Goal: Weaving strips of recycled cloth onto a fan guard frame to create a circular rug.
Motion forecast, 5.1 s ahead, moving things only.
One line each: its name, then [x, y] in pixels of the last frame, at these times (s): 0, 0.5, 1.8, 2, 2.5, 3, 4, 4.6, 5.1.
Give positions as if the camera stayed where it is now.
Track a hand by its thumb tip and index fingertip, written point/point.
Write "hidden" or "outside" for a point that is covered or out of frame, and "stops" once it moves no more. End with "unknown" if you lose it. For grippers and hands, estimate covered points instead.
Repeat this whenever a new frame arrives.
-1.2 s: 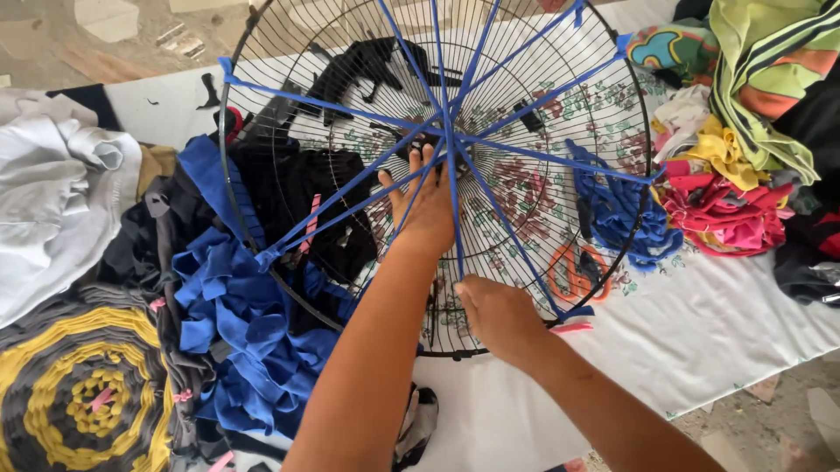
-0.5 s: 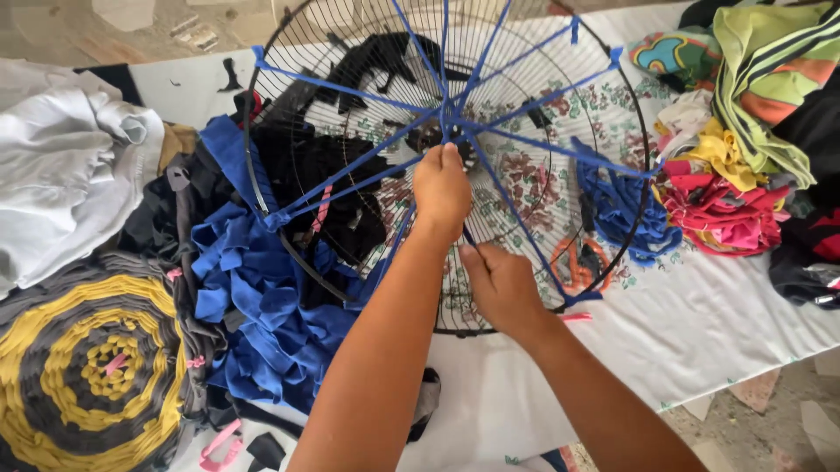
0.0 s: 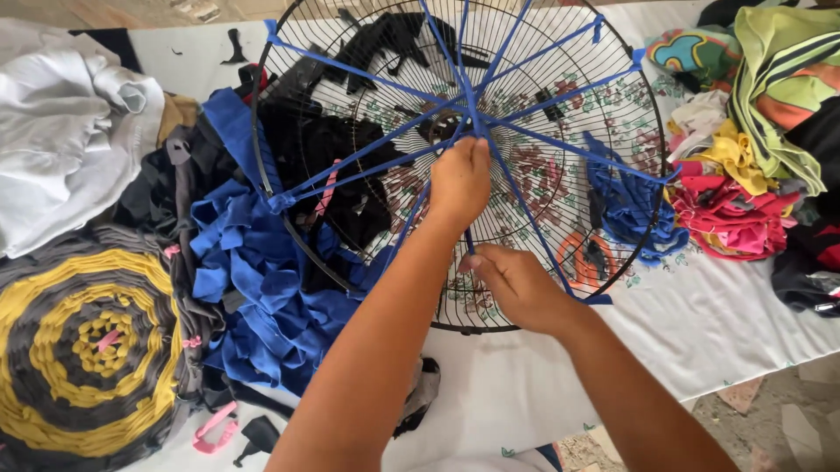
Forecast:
black wire fan guard with blue cloth spokes: [458, 128] [464, 135] [452, 127] [453, 129] [455, 135] [457, 130] [479, 141] [477, 131] [477, 134]
blue cloth strip: [469, 233] [482, 213] [464, 205] [463, 206] [456, 203] [462, 202] [473, 206] [458, 196] [457, 198]
left hand: [482, 143]/[480, 160] [488, 263]/[475, 265] [447, 298]/[449, 287] [443, 303]/[445, 292] [448, 265]/[439, 270] [454, 297]/[445, 297] [445, 290]/[446, 282] [439, 272]/[429, 279] [432, 283]/[429, 279]
right hand: [477, 255]/[471, 270] [487, 306]/[487, 307] [470, 319]/[441, 311] [465, 328]/[445, 318] [468, 338]/[459, 331] [486, 232]/[491, 236] [440, 343]/[432, 328] [460, 324]/[444, 314] [456, 299]/[445, 288]

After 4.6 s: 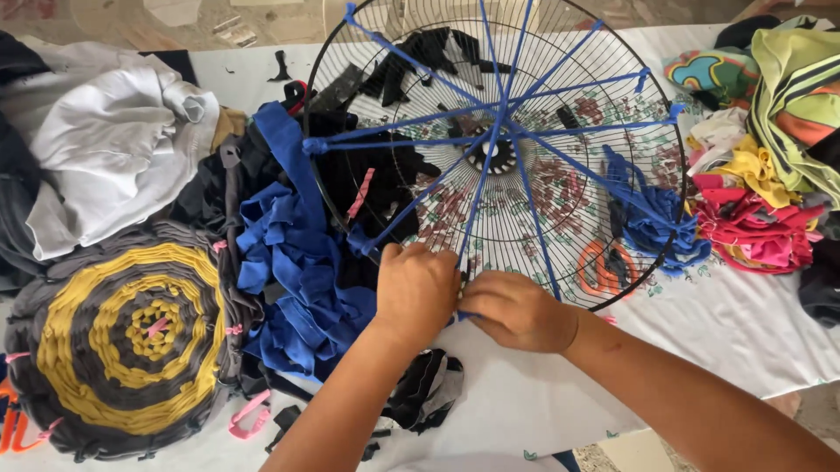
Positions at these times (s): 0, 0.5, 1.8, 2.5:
blue cloth strip: [476, 203] [475, 206] [488, 200] [495, 199]
left hand: [457, 276]/[447, 282] [450, 286]/[447, 282] [447, 307]/[449, 289] [467, 288]/[459, 283]
right hand: [476, 325]/[461, 313] [472, 301]/[462, 290] [454, 278]/[450, 270] [482, 287]/[479, 231]

